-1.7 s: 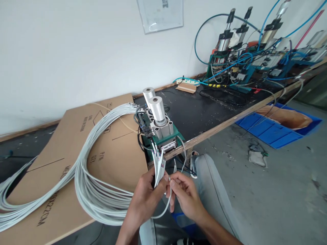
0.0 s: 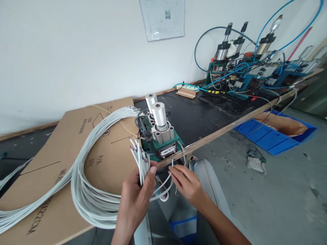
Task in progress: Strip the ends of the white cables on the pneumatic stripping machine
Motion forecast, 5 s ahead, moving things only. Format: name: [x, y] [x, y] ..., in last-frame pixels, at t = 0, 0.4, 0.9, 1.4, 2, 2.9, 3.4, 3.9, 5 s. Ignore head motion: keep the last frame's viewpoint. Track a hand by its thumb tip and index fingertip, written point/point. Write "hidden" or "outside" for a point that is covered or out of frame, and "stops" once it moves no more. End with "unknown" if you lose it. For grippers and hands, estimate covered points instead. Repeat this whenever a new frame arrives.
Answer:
bundle of white cables: [79, 185] [78, 182] [80, 178] [79, 178] [77, 186] [75, 195] [75, 199] [75, 198] [75, 195]
single white cable: [163, 183] [163, 170] [164, 168] [165, 169] [172, 190] [163, 217] [167, 223] [172, 222] [161, 220]
left hand: [156, 167]/[156, 167] [156, 161]/[157, 164] [156, 157]/[157, 161] [157, 159]/[158, 161] [167, 185]/[165, 193] [165, 188]/[163, 198] [165, 195]/[162, 201] [168, 199]/[163, 206] [163, 184]/[161, 194]
right hand: [173, 175]/[167, 169] [171, 163]/[165, 156] [172, 160]/[165, 153] [171, 160]/[166, 155] [178, 187]/[173, 185] [166, 196]/[167, 206] [166, 199]/[174, 216] [170, 202]/[180, 220] [164, 193]/[159, 207]

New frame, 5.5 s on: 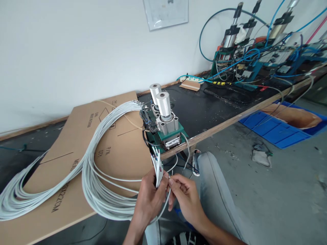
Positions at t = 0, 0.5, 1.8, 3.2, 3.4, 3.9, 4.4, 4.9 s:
bundle of white cables: [89, 180] [89, 179] [90, 169] [89, 172] [89, 176] [86, 185] stops
single white cable: [166, 204] [169, 201] [167, 163] [170, 170] [174, 194] hidden hidden hidden
left hand: [170, 171]/[167, 183] [172, 169]/[170, 180] [165, 146]/[164, 150] [169, 157]/[165, 155] [171, 182]/[170, 186] [169, 186]/[168, 192] [167, 184]/[167, 192] [166, 184]/[166, 193]
right hand: [169, 179]/[166, 191] [173, 179]/[169, 185] [174, 151]/[169, 146] [176, 158]/[171, 155] [181, 187]/[176, 183] [168, 184]/[168, 188] [166, 191]/[166, 202] [172, 184]/[171, 187]

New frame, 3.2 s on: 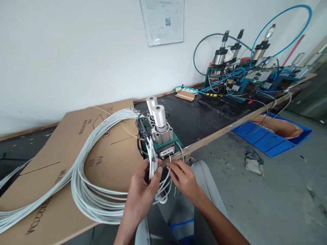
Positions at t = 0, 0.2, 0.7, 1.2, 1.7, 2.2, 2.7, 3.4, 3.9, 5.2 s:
bundle of white cables: [78, 185] [78, 189] [73, 200] [75, 200] [74, 198] [74, 199] [75, 198] [76, 197] [76, 196] [79, 195]
single white cable: [165, 181] [168, 208] hidden hidden hidden hidden hidden hidden hidden hidden
single white cable: hidden hidden hidden [161, 221] [161, 218] [161, 217] [162, 217] [159, 221] [165, 217] [166, 210]
left hand: [163, 167]/[160, 165] [165, 195]/[164, 199] [162, 200]/[161, 205] [161, 196]/[161, 205] [160, 197]/[160, 207] [160, 196]/[159, 205] [161, 197]/[162, 203] [161, 194]/[158, 205] [164, 197]/[157, 209] [164, 179]/[166, 182]
right hand: [171, 168]/[166, 165] [176, 199]/[170, 196] [162, 197]/[162, 202] [160, 205]/[160, 217] [166, 196]/[165, 199] [171, 199]/[165, 200] [170, 200]/[165, 199] [160, 200]/[160, 212] [164, 201]/[169, 216] [173, 207]/[168, 204]

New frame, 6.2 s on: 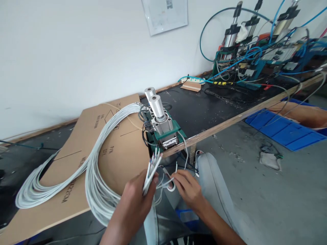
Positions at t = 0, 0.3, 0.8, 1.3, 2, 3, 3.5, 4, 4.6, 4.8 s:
bundle of white cables: [92, 180] [94, 167] [93, 165] [92, 165] [92, 166] [94, 175] [93, 178] stops
single white cable: [167, 183] [163, 165] [165, 164] [165, 160] [166, 160] [172, 174] [175, 179] hidden hidden hidden
single white cable: hidden hidden hidden hidden hidden hidden hidden [169, 203] [172, 205] [173, 197]
left hand: [156, 176]/[157, 182] [150, 142]/[152, 147] [148, 141]/[151, 144] [150, 143]/[152, 147] [151, 145]/[153, 149] [159, 175]/[160, 190] [169, 189]/[168, 194] [167, 179]/[167, 188] [165, 186]/[162, 196] [166, 188]/[160, 198]
right hand: [176, 179]/[171, 176] [174, 157]/[169, 154] [173, 154]/[167, 151] [175, 150]/[168, 150] [176, 150]/[169, 151] [180, 170]/[173, 167] [178, 180]/[172, 180] [168, 185]/[174, 202] [168, 189]/[181, 203] [172, 192]/[180, 205]

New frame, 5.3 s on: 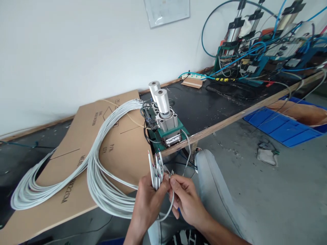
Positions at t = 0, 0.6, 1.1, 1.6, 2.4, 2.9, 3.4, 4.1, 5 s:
bundle of white cables: [95, 177] [94, 175] [95, 174] [95, 175] [94, 172] [93, 170] [94, 170] [93, 180] [93, 181]
single white cable: [171, 206] [174, 204] [171, 203] [171, 202] [178, 173] [174, 162] [173, 160] [179, 194] hidden
left hand: [171, 173]/[170, 192] [169, 177]/[165, 186] [170, 172]/[168, 187] [170, 168]/[167, 181] [153, 158]/[156, 165] [157, 160]/[155, 182] [160, 161]/[161, 171] [169, 178]/[169, 202] [172, 175]/[173, 182]
right hand: [170, 179]/[168, 196] [171, 180]/[179, 196] [172, 178]/[171, 195] [172, 176]/[172, 194] [185, 164]/[176, 160] [180, 152]/[173, 146] [178, 149]/[171, 143] [188, 188]/[180, 183] [177, 180]/[177, 191]

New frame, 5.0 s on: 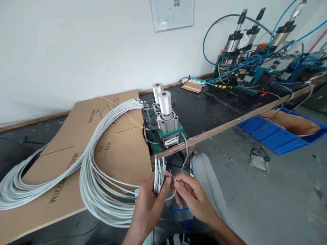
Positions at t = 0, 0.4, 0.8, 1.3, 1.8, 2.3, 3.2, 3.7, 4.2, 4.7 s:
bundle of white cables: [88, 180] [88, 180] [88, 181] [87, 181] [88, 180] [88, 178] [93, 174] [92, 176] [92, 176] [90, 184]
single white cable: [173, 195] [174, 200] [174, 200] [167, 203] [167, 202] [169, 193] [172, 161] [171, 160] [171, 160] [179, 188]
left hand: [170, 177]/[170, 184] [169, 186]/[169, 193] [170, 184]/[169, 192] [168, 175]/[167, 186] [167, 175]/[166, 190] [171, 169]/[167, 179] [164, 165]/[164, 168] [165, 166]/[165, 170] [167, 168]/[166, 173] [176, 187]/[172, 205]
right hand: [174, 182]/[174, 194] [172, 188]/[181, 202] [172, 186]/[176, 201] [169, 183]/[165, 195] [169, 181]/[167, 194] [174, 186]/[168, 182] [175, 154]/[169, 147] [175, 153]/[168, 146] [174, 153]/[168, 148] [182, 186]/[177, 182]

